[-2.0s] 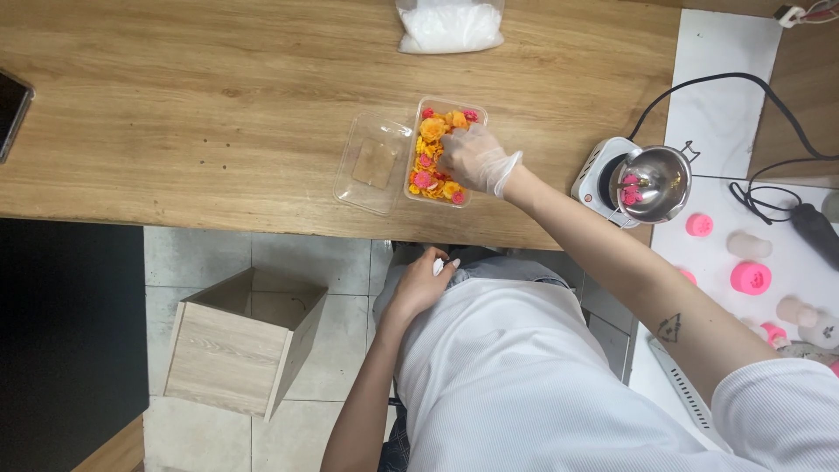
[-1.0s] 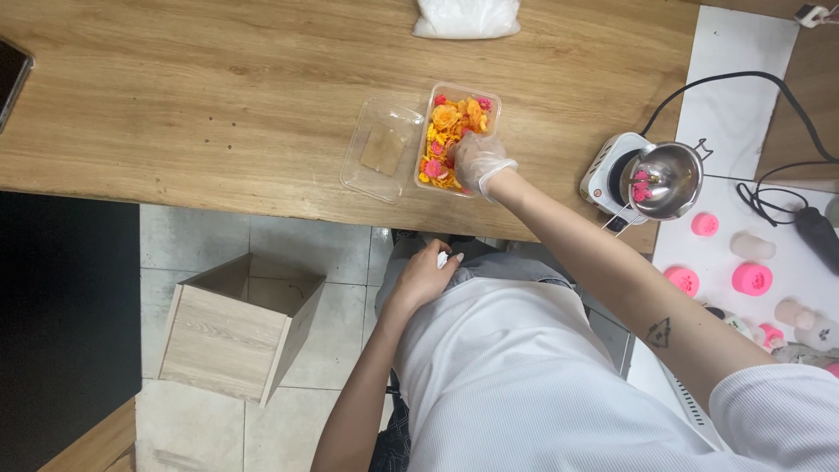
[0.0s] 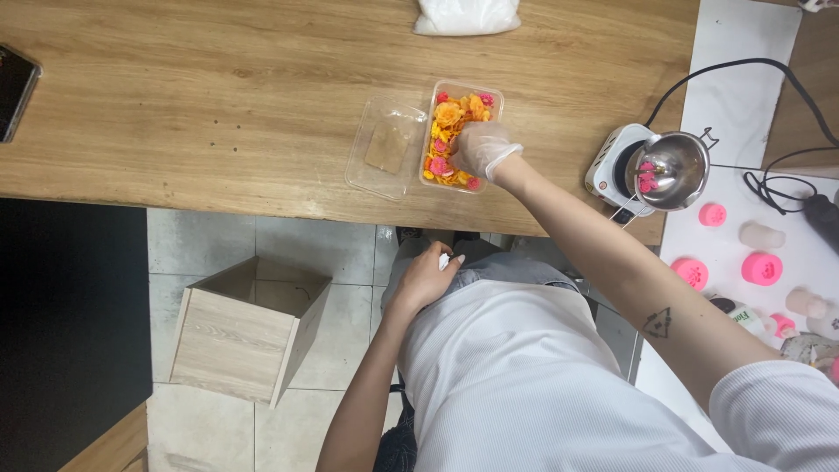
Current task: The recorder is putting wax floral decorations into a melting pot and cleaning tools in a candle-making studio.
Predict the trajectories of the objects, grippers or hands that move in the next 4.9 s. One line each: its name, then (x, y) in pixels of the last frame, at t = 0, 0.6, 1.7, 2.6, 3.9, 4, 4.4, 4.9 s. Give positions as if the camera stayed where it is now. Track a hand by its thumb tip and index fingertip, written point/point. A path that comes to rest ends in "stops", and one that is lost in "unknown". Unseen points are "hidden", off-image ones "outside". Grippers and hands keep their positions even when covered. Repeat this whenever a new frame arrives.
white paper tissue: (444, 261) (440, 264) (439, 271) (443, 239) (429, 220) (431, 223) (418, 235) (421, 233)
left hand: (461, 257)/(447, 252) (457, 261)/(443, 256) (457, 269)/(443, 265) (451, 207)/(454, 217) (431, 185)/(442, 193) (435, 184)/(443, 198) (420, 197)/(430, 211) (424, 197)/(422, 204)
right hand: (454, 158)/(463, 155) (463, 140)/(470, 136) (464, 96)/(458, 88) (493, 164)/(482, 156) (490, 205)/(477, 195) (502, 191)/(480, 192) (517, 168)/(498, 171) (519, 118)/(514, 104)

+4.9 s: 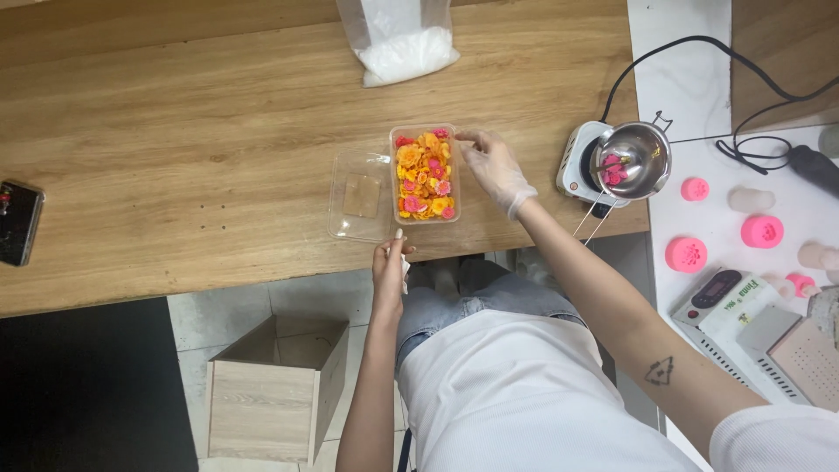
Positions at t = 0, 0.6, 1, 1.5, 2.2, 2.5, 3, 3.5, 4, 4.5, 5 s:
white paper tissue: (404, 270) (394, 286) (400, 291) (402, 296) (398, 290) (403, 286) (404, 292) (424, 284) (418, 297) (408, 295) (408, 299)
small pink wax flower: (443, 187) (443, 187) (443, 187) (447, 176) (439, 160) (444, 169) (525, 142) (651, 166) hidden hidden hidden
left hand: (399, 236)/(400, 242) (387, 256)/(389, 260) (395, 260)/(398, 264) (399, 266)/(403, 269) (394, 267)/(398, 269) (402, 261)/(405, 267) (406, 267)/(409, 272) (431, 259)/(430, 268) (422, 272)/(424, 277) (407, 271)/(410, 274) (406, 275)/(410, 277)
right hand: (466, 147)/(461, 135) (457, 167)/(450, 158) (456, 180)/(445, 161) (438, 188)/(438, 172) (440, 158)/(443, 156) (448, 170)/(448, 167) (530, 147)/(529, 141) (668, 171)/(667, 166) (639, 154)/(641, 155) (469, 204)/(467, 195) (451, 192)/(450, 181)

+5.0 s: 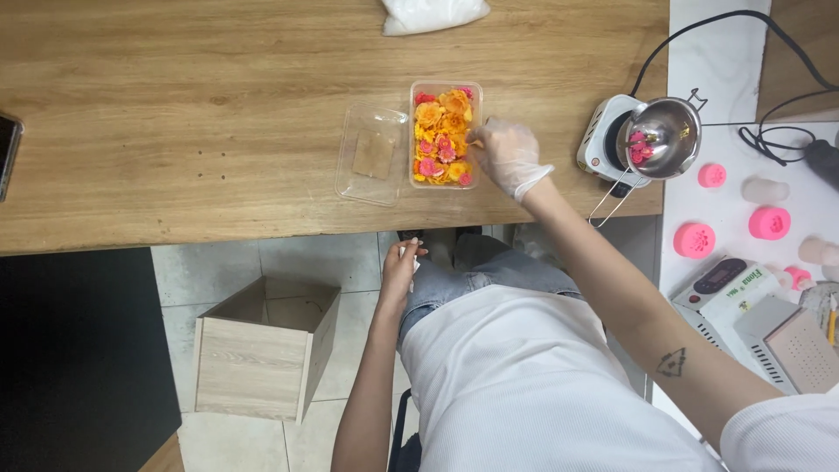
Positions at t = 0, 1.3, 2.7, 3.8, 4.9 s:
white paper tissue: (414, 265) (430, 262) (433, 254) (418, 254) (445, 204)
left hand: (414, 240)/(417, 243) (434, 238)/(435, 243) (432, 234)/(431, 238) (415, 231)/(417, 237) (431, 206)/(440, 194)
right hand: (472, 155)/(471, 143) (496, 140)/(485, 136) (457, 177)/(441, 158) (454, 160)/(441, 148) (513, 182)/(477, 194)

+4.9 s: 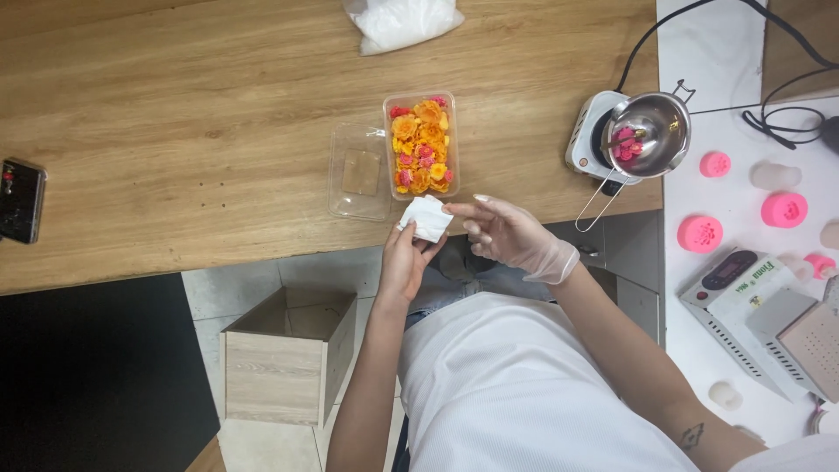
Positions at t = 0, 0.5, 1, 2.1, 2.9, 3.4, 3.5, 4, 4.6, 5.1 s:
white paper tissue: (425, 218) (456, 223) (465, 234) (457, 214) (474, 215) (472, 201) (466, 203) (528, 180) (767, 211) outside
left hand: (410, 222)/(420, 208) (436, 229)/(447, 218) (455, 230)/(470, 229) (438, 222)/(464, 203) (468, 224)/(480, 205) (461, 211)/(478, 197) (457, 212)/(480, 203) (517, 186)/(532, 178) (767, 217)/(765, 217) outside
right hand: (481, 197)/(447, 210) (476, 258)/(461, 236) (468, 287)/(468, 265) (497, 252)/(495, 201) (476, 224)/(505, 172) (480, 222)/(516, 166) (478, 220)/(509, 167) (549, 202)/(607, 145) outside outside

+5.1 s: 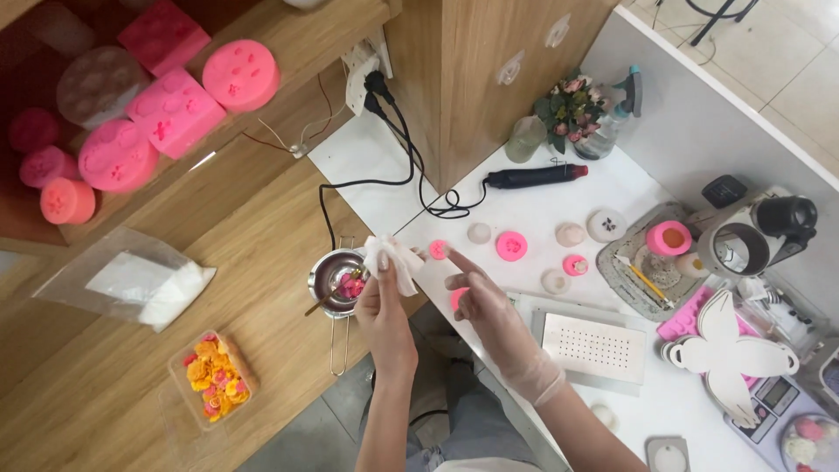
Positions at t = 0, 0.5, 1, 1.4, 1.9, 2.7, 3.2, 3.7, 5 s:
white paper tissue: (392, 260) (422, 334) (398, 398) (385, 420) (402, 428) (451, 408) (453, 394) (473, 425) (459, 413)
left hand: (382, 267)/(401, 258) (420, 351)/(414, 317) (391, 417)/(403, 386) (364, 437)/(388, 396) (384, 424)/(397, 420) (435, 398)/(448, 398) (423, 392)/(442, 381) (445, 414)/(468, 401) (453, 419)/(460, 395)
right hand: (473, 278)/(447, 256) (552, 342)/(475, 337) outside/(420, 431) outside/(378, 445) outside/(394, 438) outside/(457, 436) outside/(454, 455) (520, 452)/(452, 435) outside/(457, 439)

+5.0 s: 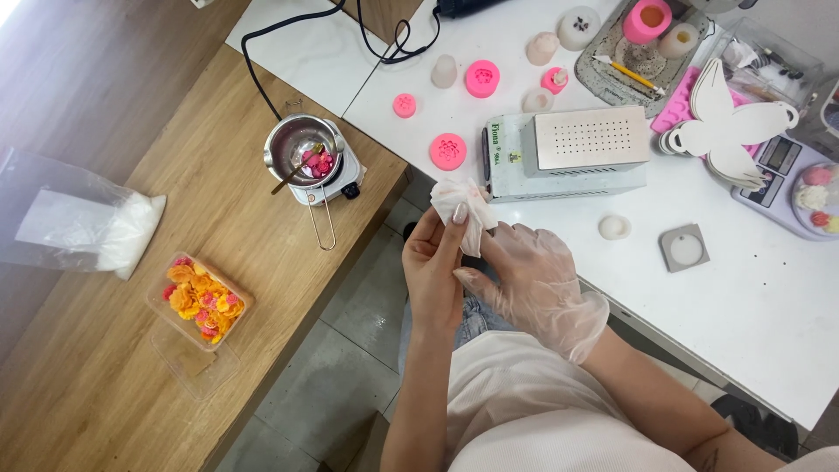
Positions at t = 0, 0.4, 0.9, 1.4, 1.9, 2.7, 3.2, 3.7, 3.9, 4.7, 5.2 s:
white paper tissue: (463, 210) (465, 217) (467, 203) (444, 194) (448, 199) (422, 206) (421, 207) (434, 192) (419, 197) (459, 199) (481, 204)
left hand: (458, 215)/(460, 195) (440, 202)/(459, 216) (499, 221)/(479, 184) (433, 215)/(443, 196) (434, 223)/(447, 199) (410, 219)/(429, 194) (406, 222)/(418, 202) (424, 213)/(446, 206) (404, 215)/(416, 193) (447, 219)/(463, 200) (473, 239)/(481, 181)
right hand: (457, 275)/(468, 232) (465, 267)/(474, 229) (474, 266)/(476, 217) (494, 239)/(450, 215) (497, 235)/(458, 218) (478, 263)/(472, 196) (479, 291)/(492, 267) (458, 295)/(454, 248) (467, 329)/(482, 297) (502, 211)/(498, 209) (495, 180)/(492, 175)

